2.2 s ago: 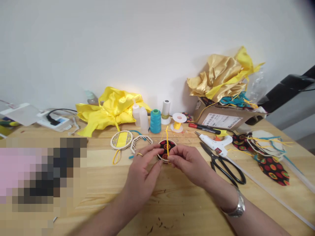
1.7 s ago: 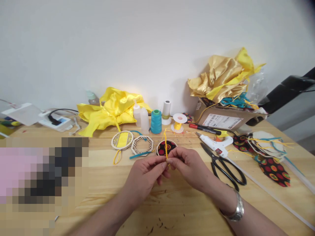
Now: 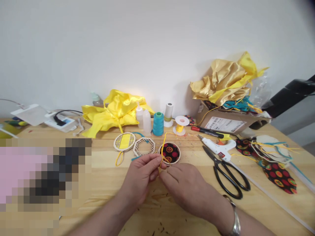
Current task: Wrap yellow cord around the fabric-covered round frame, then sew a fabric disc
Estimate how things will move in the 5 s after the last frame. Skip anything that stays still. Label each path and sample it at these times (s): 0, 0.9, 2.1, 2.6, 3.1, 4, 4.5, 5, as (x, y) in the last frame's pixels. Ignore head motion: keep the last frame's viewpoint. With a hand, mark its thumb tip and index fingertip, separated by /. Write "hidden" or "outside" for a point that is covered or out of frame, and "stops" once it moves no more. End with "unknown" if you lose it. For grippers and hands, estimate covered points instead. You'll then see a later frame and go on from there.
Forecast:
yellow cord: (162, 156) (174, 156) (172, 159) (171, 158) (172, 158) (172, 160) (172, 161) (163, 155)
left hand: (163, 156)/(165, 160) (172, 166)/(172, 174) (171, 166)/(170, 171) (170, 173)/(177, 171) (170, 171)/(174, 176) (171, 167)/(173, 169) (171, 167)/(172, 171) (165, 157)/(165, 161)
right hand: (167, 181)/(164, 183) (170, 160)/(174, 167) (173, 159)/(176, 164) (170, 161)/(172, 164) (171, 160)/(172, 163) (172, 165)/(173, 168) (171, 166)/(172, 168) (171, 164)/(170, 170)

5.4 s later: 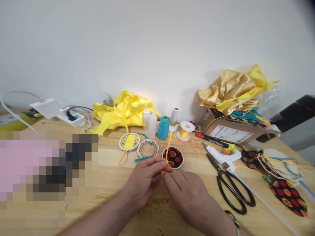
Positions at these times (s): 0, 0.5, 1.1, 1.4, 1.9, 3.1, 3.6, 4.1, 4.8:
yellow cord: (167, 159) (173, 161) (178, 162) (178, 162) (175, 164) (173, 162) (175, 162) (175, 163) (176, 165)
left hand: (168, 162)/(167, 163) (172, 167)/(173, 172) (176, 171)/(176, 178) (176, 174)/(174, 181) (175, 169)/(175, 176) (173, 178)/(183, 176) (172, 171)/(173, 169) (174, 168)/(174, 172) (176, 172)/(175, 175)
right hand: (172, 184)/(164, 180) (172, 162)/(171, 165) (175, 162)/(176, 169) (174, 163)/(178, 171) (174, 168)/(176, 171) (174, 165)/(174, 169) (176, 164)/(177, 168) (175, 166)/(176, 171) (175, 168)/(177, 174)

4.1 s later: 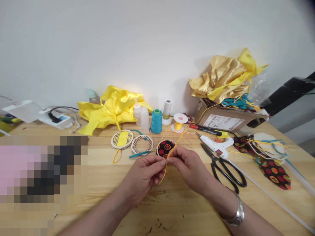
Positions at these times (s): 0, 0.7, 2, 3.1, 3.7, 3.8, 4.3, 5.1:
yellow cord: (168, 156) (169, 158) (161, 154) (172, 154) (170, 155) stops
left hand: (168, 161)/(168, 165) (169, 164)/(169, 167) (162, 157)/(161, 158) (170, 164)/(172, 169) (169, 163)/(170, 169) (168, 162)/(169, 168) (167, 160)/(166, 164) (168, 170)/(176, 170)
right hand: (169, 159)/(170, 163) (169, 161)/(171, 166) (166, 177)/(159, 173) (170, 155)/(172, 165) (168, 160)/(169, 165) (167, 161)/(169, 164) (171, 157)/(173, 163) (170, 159)/(169, 163)

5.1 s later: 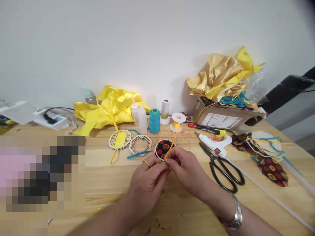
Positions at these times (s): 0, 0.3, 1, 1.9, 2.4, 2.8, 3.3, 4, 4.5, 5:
yellow cord: (166, 155) (167, 155) (166, 156) (159, 154) (159, 154) (164, 155) (169, 155) (170, 156) (168, 155) (167, 154)
left hand: (166, 170)/(174, 169) (163, 162)/(164, 161) (165, 163)/(169, 164) (160, 156)/(160, 157) (160, 158)/(158, 159) (165, 162)/(166, 163) (167, 163)/(168, 166) (169, 166)/(168, 172) (165, 161)/(167, 164) (164, 160)/(166, 163)
right hand: (168, 159)/(167, 163) (168, 158)/(169, 162) (167, 159)/(168, 163) (166, 163)/(166, 169) (163, 176)/(160, 175) (163, 156)/(163, 161) (167, 158)/(170, 164) (169, 158)/(170, 164) (163, 157)/(163, 159) (165, 156)/(162, 156)

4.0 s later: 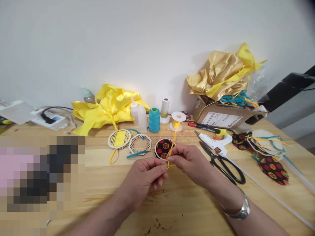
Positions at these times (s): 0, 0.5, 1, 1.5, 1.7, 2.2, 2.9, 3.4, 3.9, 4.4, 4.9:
left hand: (169, 165)/(168, 171) (166, 160)/(167, 164) (164, 159)/(166, 163) (166, 162)/(169, 167) (168, 164)/(171, 170) (165, 159)/(166, 165) (163, 159)/(163, 164) (164, 168)/(172, 164) (166, 167)/(171, 165) (165, 162)/(169, 163) (166, 165)/(169, 166)
right hand: (169, 158)/(170, 164) (163, 156)/(163, 158) (165, 156)/(162, 156) (165, 152)/(164, 161) (166, 152)/(168, 163) (164, 156)/(168, 161) (169, 155)/(171, 161) (167, 156)/(169, 161) (169, 155)/(169, 160) (167, 158)/(169, 162) (166, 160)/(168, 163)

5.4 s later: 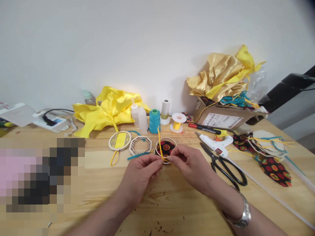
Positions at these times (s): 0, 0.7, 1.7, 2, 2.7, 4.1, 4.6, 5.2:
left hand: (164, 160)/(164, 162) (161, 157)/(161, 161) (168, 164)/(168, 172) (166, 162)/(165, 169) (166, 163)/(167, 169) (166, 161)/(167, 167) (165, 171)/(175, 167) (162, 167)/(168, 163)
right hand: (170, 157)/(172, 163) (165, 174)/(162, 178) (167, 158)/(170, 164) (165, 154)/(166, 159) (163, 163)/(166, 162) (168, 159)/(169, 164) stops

